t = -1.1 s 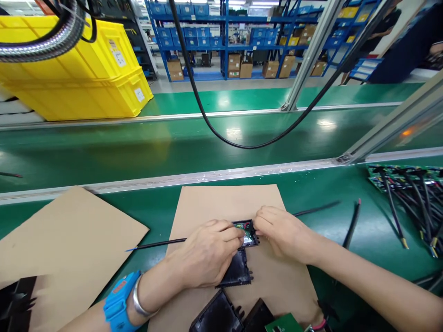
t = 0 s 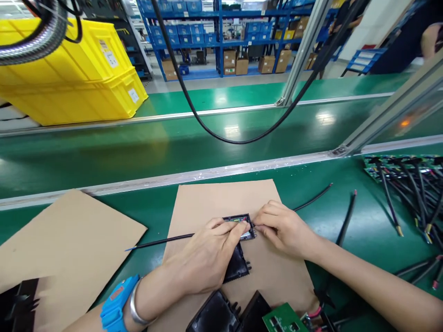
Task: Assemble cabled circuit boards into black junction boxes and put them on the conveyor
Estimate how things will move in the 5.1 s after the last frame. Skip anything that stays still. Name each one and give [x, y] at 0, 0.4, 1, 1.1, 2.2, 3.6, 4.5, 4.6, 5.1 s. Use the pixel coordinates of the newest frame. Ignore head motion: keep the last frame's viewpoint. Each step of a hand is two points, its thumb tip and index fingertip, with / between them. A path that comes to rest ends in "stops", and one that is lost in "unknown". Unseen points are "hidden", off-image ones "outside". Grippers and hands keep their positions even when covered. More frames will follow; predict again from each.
black junction box with cabled circuit board: [239, 228] [244, 226] [236, 230] [234, 230] [150, 164] stops
black junction box: [235, 264] [235, 264] [235, 264] [235, 264] [235, 264] [212, 267] [215, 267] [215, 267] [229, 258]
green circuit board with cables: [285, 320] [285, 320] [285, 320] [285, 320] [285, 320] [220, 255] [222, 263] [222, 264] [230, 257]
left hand: [228, 253]/[249, 227] [232, 255]/[251, 224] [218, 231]/[219, 233] [218, 229]/[219, 233] [205, 171]/[209, 166] [224, 272]/[215, 254] [215, 281]/[218, 257] [215, 284]/[217, 256] [213, 258]/[213, 270]
right hand: [261, 224]/[255, 229] [265, 225]/[254, 229] [234, 239]/[232, 234] [222, 250]/[227, 247] [289, 284]/[287, 281] [234, 254]/[229, 252] [237, 258]/[232, 261] [237, 258]/[231, 262] [242, 254]/[236, 257]

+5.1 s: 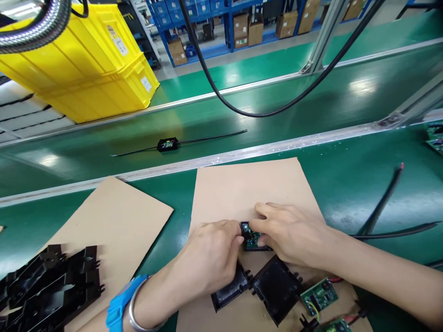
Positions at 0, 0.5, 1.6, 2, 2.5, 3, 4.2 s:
black junction box: [253, 237] [257, 236] [257, 241] [268, 234] stops
green circuit board with cables: [253, 237] [255, 237] [254, 242] [269, 232] stops
left hand: [237, 236]/[237, 247] [240, 227]/[233, 246] [235, 234]/[232, 233] [260, 261]/[271, 245] [257, 253]/[269, 242] [255, 255]/[271, 240] [252, 254]/[270, 247]
right hand: [265, 234]/[260, 236] [265, 234]/[259, 234] [241, 226]/[238, 221] [268, 257]/[266, 225] [279, 254]/[267, 221] [295, 228]/[303, 240] [296, 231]/[298, 243]

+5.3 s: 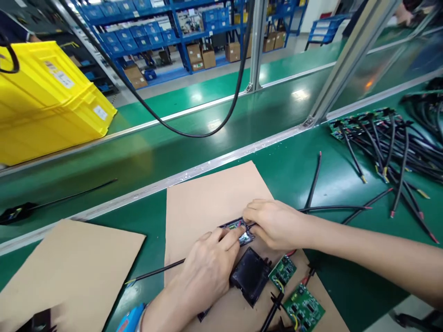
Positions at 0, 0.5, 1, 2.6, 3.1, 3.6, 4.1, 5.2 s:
black junction box: [237, 233] [236, 233] [235, 231] [178, 148] stops
black junction box: [203, 314] hidden hidden [211, 271] [231, 230] [229, 238] [226, 237] [225, 241]
black junction box: [251, 275] [251, 275] [251, 275] [245, 268] [235, 247] [254, 265] stops
green circuit board with cables: [238, 232] [237, 231] [235, 229] [178, 148] stops
green circuit board with cables: [282, 271] [282, 271] [282, 271] [282, 271] [282, 271] [287, 270] hidden [223, 239]
left hand: [226, 254]/[241, 245] [238, 259]/[245, 231] [237, 258]/[247, 230] [208, 269]/[214, 235] [248, 267]/[247, 232] [252, 281]/[256, 250] [234, 253]/[234, 259] [219, 258]/[222, 232]
right hand: [255, 227]/[249, 225] [258, 227]/[252, 228] [256, 224]/[255, 233] [255, 269]/[256, 254] [253, 241]/[252, 231] [296, 257]/[297, 263] [253, 245]/[237, 243] [232, 232]/[229, 236]

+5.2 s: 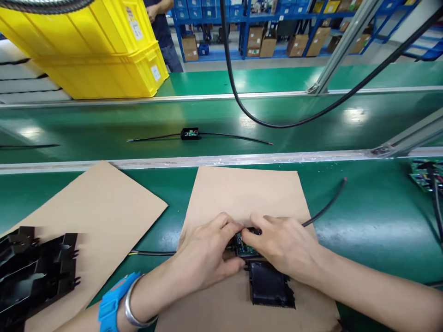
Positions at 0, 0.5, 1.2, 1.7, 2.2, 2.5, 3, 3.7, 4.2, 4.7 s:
black junction box: [248, 245] [246, 245] [249, 247] [253, 246] [248, 243] [253, 251] [256, 246] [263, 246] [256, 243] [257, 244]
green circuit board with cables: [246, 243] [244, 244] [245, 245] [250, 246] [244, 241] [251, 252] [250, 246] [257, 245] stops
left hand: [236, 259]/[246, 234] [238, 259]/[245, 237] [230, 237]/[226, 257] [238, 229]/[231, 251] [226, 242]/[223, 249] [228, 247]/[231, 248] [230, 252]/[241, 244] [241, 261]/[255, 243] [239, 260]/[256, 253] [241, 266]/[269, 253]
right hand: [255, 238]/[251, 241] [253, 240]/[247, 240] [249, 238]/[246, 239] [249, 234]/[246, 237] [249, 240]/[249, 237] [238, 240]/[241, 227] [253, 244]/[254, 242] [262, 247]/[254, 237] [267, 243]/[257, 241] [273, 260]/[259, 234]

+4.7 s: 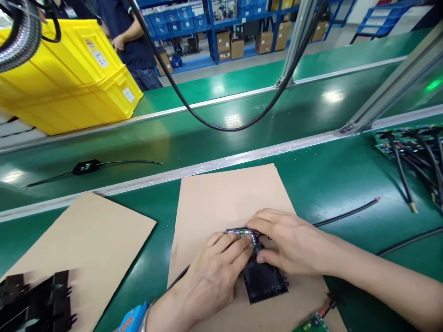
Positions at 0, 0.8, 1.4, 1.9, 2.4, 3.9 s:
black junction box: [243, 242] [236, 244] [252, 247] [251, 256] [249, 243] [248, 249]
green circuit board with cables: [244, 239] [237, 242] [253, 245] [252, 253] [249, 240] [248, 249]
left hand: [233, 266]/[257, 248] [226, 267]/[253, 251] [230, 261]/[257, 246] [231, 265]/[255, 247] [237, 266]/[259, 242] [196, 247]/[198, 251]
right hand: [259, 254]/[245, 231] [266, 234]/[275, 247] [266, 244]/[270, 247] [270, 239]/[262, 235] [268, 239]/[265, 245] [291, 219]/[288, 223]

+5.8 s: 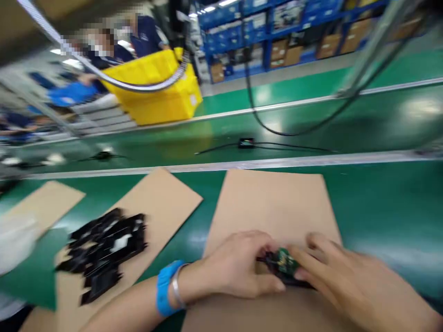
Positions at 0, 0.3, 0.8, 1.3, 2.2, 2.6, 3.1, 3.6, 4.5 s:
black junction box: [280, 267] [286, 274] [287, 276] [287, 276] [285, 274] [290, 275] [291, 275] [290, 271] [290, 271]
green circuit board with cables: [286, 262] [287, 270] [286, 271] [285, 273] [282, 270] [288, 274] [292, 276] [292, 269] [290, 268]
left hand: [291, 296]/[285, 261] [285, 292]/[287, 257] [281, 287]/[287, 257] [278, 287]/[286, 256] [262, 272]/[271, 279] [260, 263]/[270, 267] [264, 260]/[272, 264] [285, 284]/[306, 281] [284, 284]/[309, 269]

